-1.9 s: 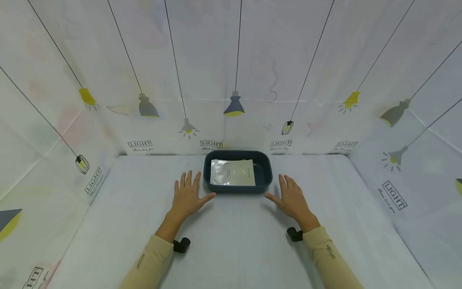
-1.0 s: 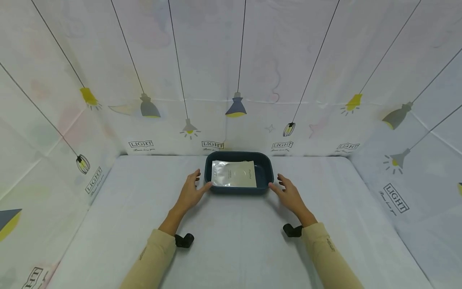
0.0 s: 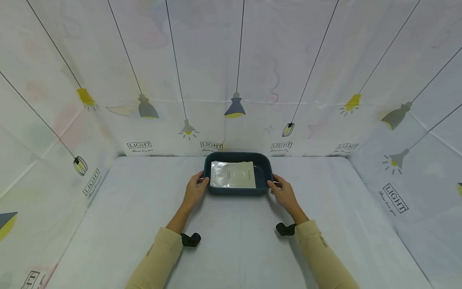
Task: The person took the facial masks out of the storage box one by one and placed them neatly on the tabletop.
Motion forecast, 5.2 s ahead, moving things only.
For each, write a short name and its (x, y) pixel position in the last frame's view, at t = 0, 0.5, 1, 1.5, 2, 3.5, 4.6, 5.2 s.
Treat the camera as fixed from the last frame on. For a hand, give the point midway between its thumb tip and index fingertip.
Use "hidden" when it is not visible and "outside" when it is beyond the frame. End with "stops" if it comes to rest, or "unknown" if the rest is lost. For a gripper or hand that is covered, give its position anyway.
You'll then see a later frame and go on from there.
dark teal plastic storage box: (238, 173) (238, 173) (233, 176) (221, 177) (208, 179) (194, 180) stops
cream and silver facial mask packet: (232, 175) (232, 175) (227, 177) (216, 179) (204, 180) (190, 182) stops
left hand: (212, 174) (211, 174) (206, 177) (194, 179) (180, 181) (165, 183) stops
right hand: (274, 176) (274, 177) (269, 179) (258, 179) (245, 182) (234, 183) (221, 168) (217, 180)

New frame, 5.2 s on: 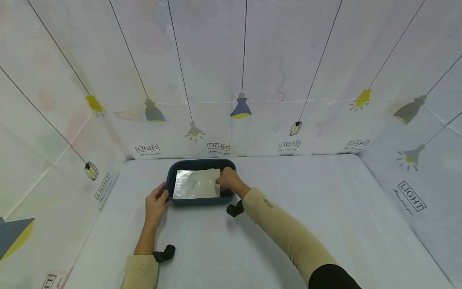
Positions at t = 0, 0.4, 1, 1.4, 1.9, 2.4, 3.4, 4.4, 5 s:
cream and silver facial mask packet: (197, 184) (196, 184) (194, 184) (196, 181) (206, 177) (216, 171) (241, 164) (260, 166) (260, 173)
right hand: (225, 182) (222, 182) (220, 182) (221, 177) (231, 171) (241, 167) (267, 160) (285, 164) (283, 171)

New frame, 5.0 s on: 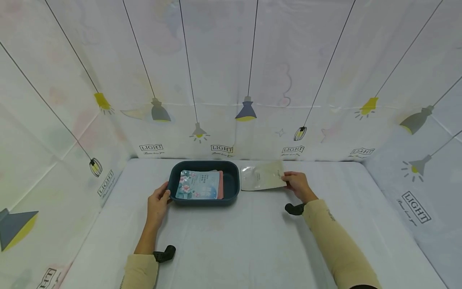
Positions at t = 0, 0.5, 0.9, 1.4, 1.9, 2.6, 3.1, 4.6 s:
right hand: (286, 175) (287, 178) (289, 179) (279, 170) (264, 165) (237, 165) (225, 177) (218, 182)

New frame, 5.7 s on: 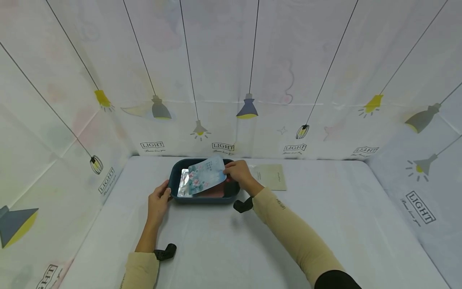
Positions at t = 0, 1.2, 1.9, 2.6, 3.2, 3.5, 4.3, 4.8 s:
blue floral facial mask packet: (207, 174) (233, 163) (257, 161) (279, 160) (291, 165) (295, 168) (305, 173) (306, 177)
right hand: (229, 170) (257, 160) (282, 160) (304, 159) (315, 164) (320, 167) (329, 173) (331, 179)

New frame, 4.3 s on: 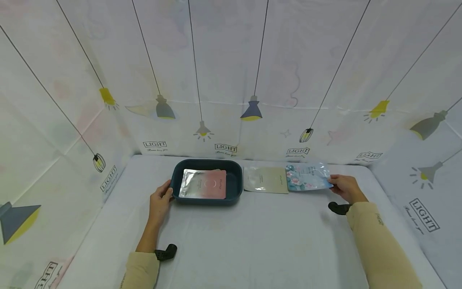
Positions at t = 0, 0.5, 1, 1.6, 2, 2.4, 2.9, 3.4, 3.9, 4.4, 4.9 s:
right hand: (332, 177) (333, 183) (333, 183) (332, 181) (323, 177) (313, 170) (300, 168) (285, 164) (268, 162) (254, 162) (241, 165)

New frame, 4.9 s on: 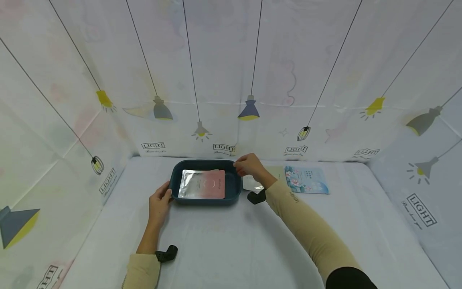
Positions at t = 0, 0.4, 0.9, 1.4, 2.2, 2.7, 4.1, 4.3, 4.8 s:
pink and silver facial mask packet: (202, 184) (202, 184) (202, 184) (199, 183) (200, 181) (202, 179) (219, 174) (223, 173) (233, 172)
right hand: (240, 164) (231, 171) (227, 182) (225, 182) (224, 179) (226, 175) (244, 169) (248, 169) (260, 169)

